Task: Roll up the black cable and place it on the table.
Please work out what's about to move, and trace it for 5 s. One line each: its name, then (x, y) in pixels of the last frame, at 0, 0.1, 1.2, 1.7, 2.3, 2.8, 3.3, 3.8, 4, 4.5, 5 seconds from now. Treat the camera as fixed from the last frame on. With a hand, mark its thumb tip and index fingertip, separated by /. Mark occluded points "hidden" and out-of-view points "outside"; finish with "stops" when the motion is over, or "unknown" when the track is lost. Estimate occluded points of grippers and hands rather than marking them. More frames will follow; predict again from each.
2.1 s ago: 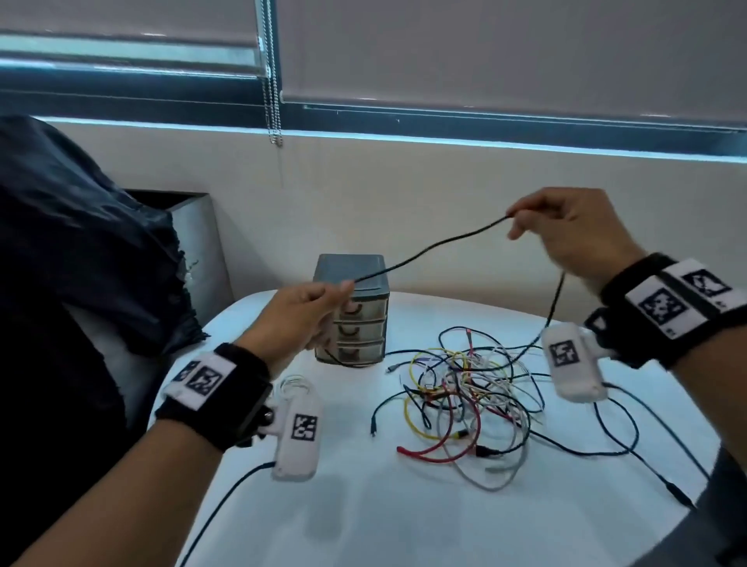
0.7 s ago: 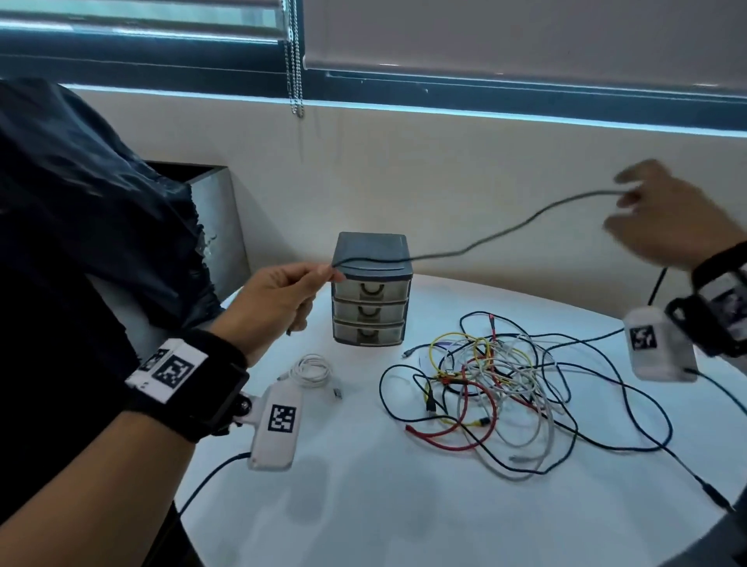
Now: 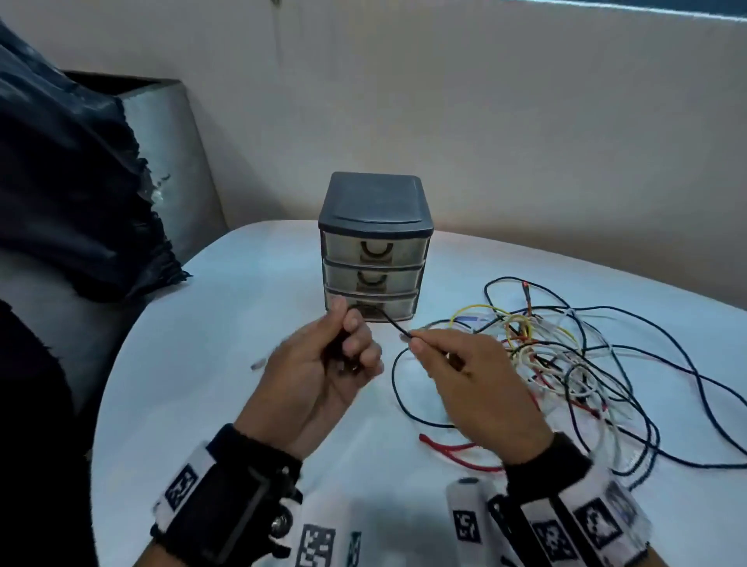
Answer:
black USB cable: (397, 326) (369, 370) (436, 348) (381, 395) (359, 380) (395, 351) (405, 381) (320, 375) (414, 386) (357, 340) (320, 320)
left hand: (343, 298)/(354, 330) (329, 290)/(350, 313) (403, 357)/(442, 396) (360, 328)/(384, 358) (324, 324)/(363, 324) (376, 338)/(432, 360) (379, 364)/(399, 412) (310, 312)/(338, 347) (391, 377)/(417, 419) (365, 338)/(376, 382) (270, 295)/(342, 307)
right hand: (409, 342)/(396, 352) (372, 392)/(380, 412) (466, 323)/(453, 327) (423, 402)/(409, 427) (383, 415)/(415, 448) (429, 352)/(419, 378) (445, 376)/(427, 398) (367, 451)/(367, 471) (457, 360)/(440, 374) (400, 441)/(389, 456) (371, 432)/(361, 454)

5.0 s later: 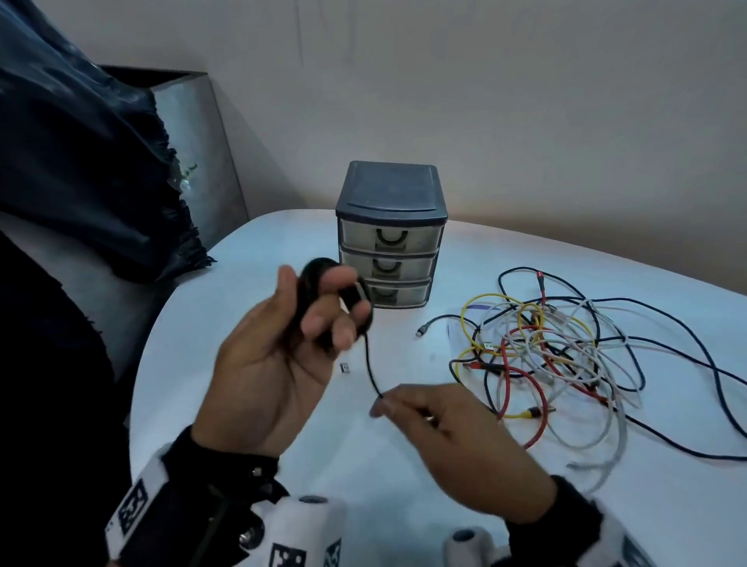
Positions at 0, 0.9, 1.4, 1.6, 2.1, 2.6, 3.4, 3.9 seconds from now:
black USB cable: (336, 297) (330, 316) (389, 358) (405, 356) (344, 321) (392, 342) (334, 309) (403, 344)
left hand: (290, 272)/(356, 283) (292, 278)/(315, 304) (370, 309)/(387, 353) (385, 310)/(404, 360) (313, 283)/(323, 337) (364, 305)/(366, 354) (316, 277)/(323, 321) (394, 323)/(397, 355)
right hand: (381, 403)/(372, 423) (372, 410)/(354, 409) (408, 348)/(387, 382) (424, 347)/(425, 383) (428, 374)/(424, 395) (418, 351)/(402, 348) (365, 419)/(360, 361) (413, 352)/(409, 369)

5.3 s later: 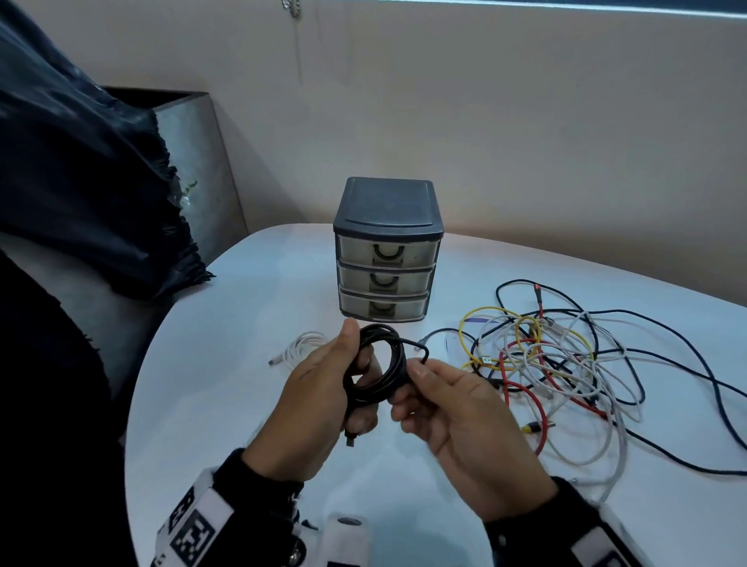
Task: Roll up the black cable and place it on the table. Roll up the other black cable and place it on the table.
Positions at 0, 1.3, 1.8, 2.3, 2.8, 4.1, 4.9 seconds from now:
black USB cable: (378, 364) (387, 359) (352, 359) (377, 365) (364, 347) stops
black USB cable: (508, 341) (508, 341) (508, 341) (508, 341) (508, 341) (516, 286) outside
left hand: (353, 319)/(361, 367) (391, 340)/(390, 365) (337, 329)/(350, 312) (369, 346)/(378, 315) (314, 347)/(323, 351) (499, 230)/(508, 257) unknown
right hand: (413, 369)/(396, 380) (403, 378)/(434, 420) (384, 405)/(414, 441) (376, 393)/(391, 340) (370, 375)/(362, 356) (574, 400)/(569, 411) outside

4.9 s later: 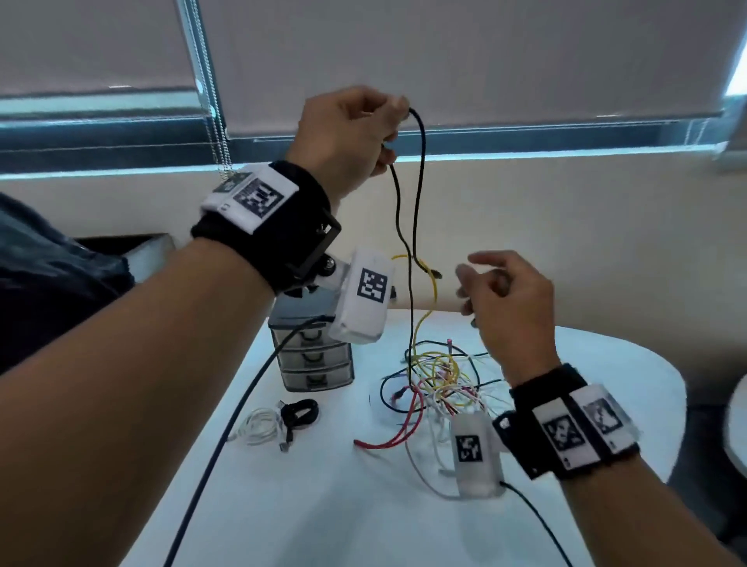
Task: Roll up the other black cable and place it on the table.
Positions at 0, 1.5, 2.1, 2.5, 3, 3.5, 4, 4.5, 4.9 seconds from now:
black USB cable: (418, 193) (353, 194) (365, 308) (353, 457) (325, 414) (285, 452) (297, 419) (327, 428) (247, 413)
left hand: (407, 99)/(409, 120) (258, 281)/(266, 301) (292, 306)/(304, 322) (336, 398)/(340, 412) (311, 400)/(310, 447) (248, 389)/(276, 387) (273, 391)/(300, 394) (312, 416)/(331, 445) (222, 380)/(249, 374)
right hand: (458, 265)/(464, 258) (426, 157)/(418, 166) (373, 298)/(383, 306) (363, 386)/(363, 428) (322, 400)/(315, 390) (297, 464)/(301, 480) (315, 435)/(309, 444) (332, 403)/(339, 415) (294, 462)/(290, 467)

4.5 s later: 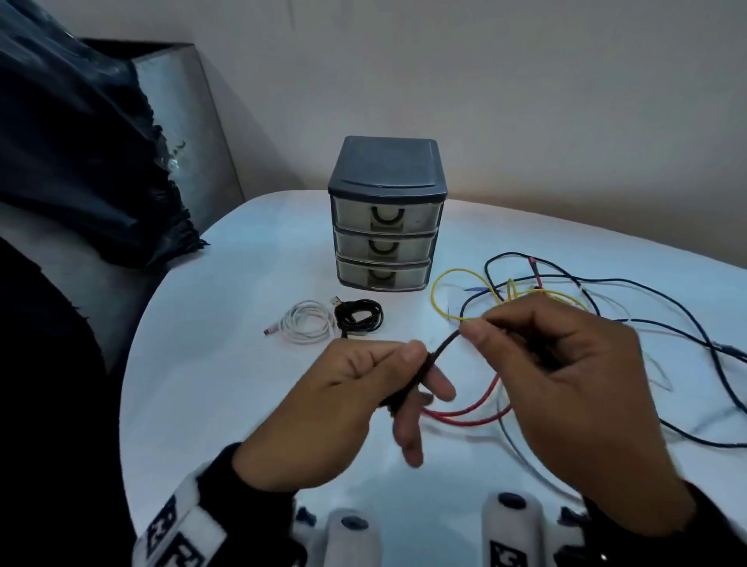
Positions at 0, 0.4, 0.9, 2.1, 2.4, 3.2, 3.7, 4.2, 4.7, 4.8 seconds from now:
black USB cable: (430, 360) (304, 316) (432, 373) (343, 326) (416, 386) (385, 332) (395, 342) (392, 362) (390, 354) (383, 351)
left hand: (415, 341)/(445, 395) (267, 255)/(312, 253) (414, 347)/(458, 408) (340, 301)/(377, 322) (403, 352)/(425, 426) (342, 291)/(374, 323) (368, 309)/(386, 356) (369, 310)/(374, 362) (374, 307)/(373, 356) (368, 309)/(372, 354)
right hand: (458, 328)/(469, 352) (377, 406)/(365, 405) (466, 326)/(458, 335) (366, 445)/(342, 434) (429, 358)/(418, 397) (431, 331)/(412, 347) (422, 337)/(414, 341) (428, 341)/(411, 343) (383, 369)/(385, 367) (387, 364)/(399, 352)

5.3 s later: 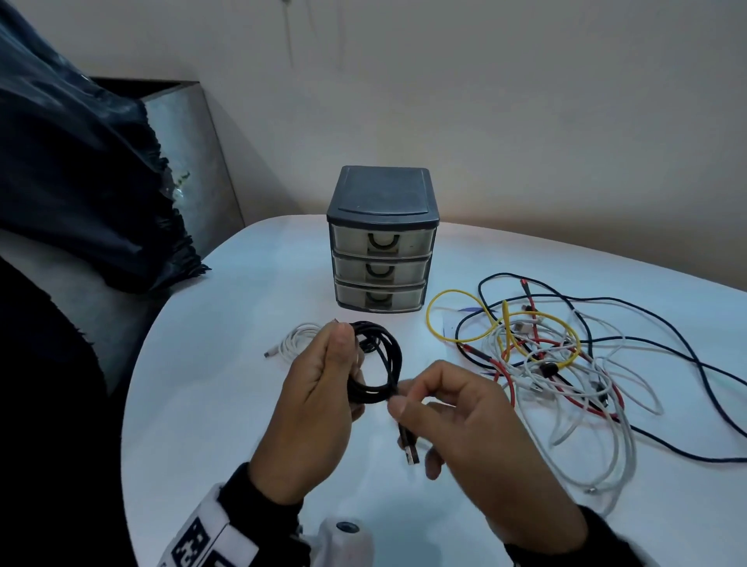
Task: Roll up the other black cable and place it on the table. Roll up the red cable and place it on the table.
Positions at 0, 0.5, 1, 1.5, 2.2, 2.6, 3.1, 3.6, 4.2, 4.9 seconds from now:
black USB cable: (373, 365) (400, 361) (409, 341) stops
red USB cable: (502, 369) (502, 369) (502, 369) (511, 401) (573, 216) (484, 235) (679, 147) (669, 183) (646, 215) (717, 233)
left hand: (346, 326)/(358, 370) (367, 351)/(375, 368) (356, 363)/(362, 372) (508, 454)/(484, 432) (560, 133)/(594, 150) outside (358, 278)/(394, 300) (345, 293)/(373, 309) (366, 297)/(384, 319) (359, 303)/(373, 314)
right hand: (389, 406)/(415, 419) (416, 379)/(430, 388) (395, 398)/(400, 412) (545, 382)/(542, 393) (597, 394)/(603, 375) (538, 341)/(529, 354) outside outside outside/(701, 95) outside

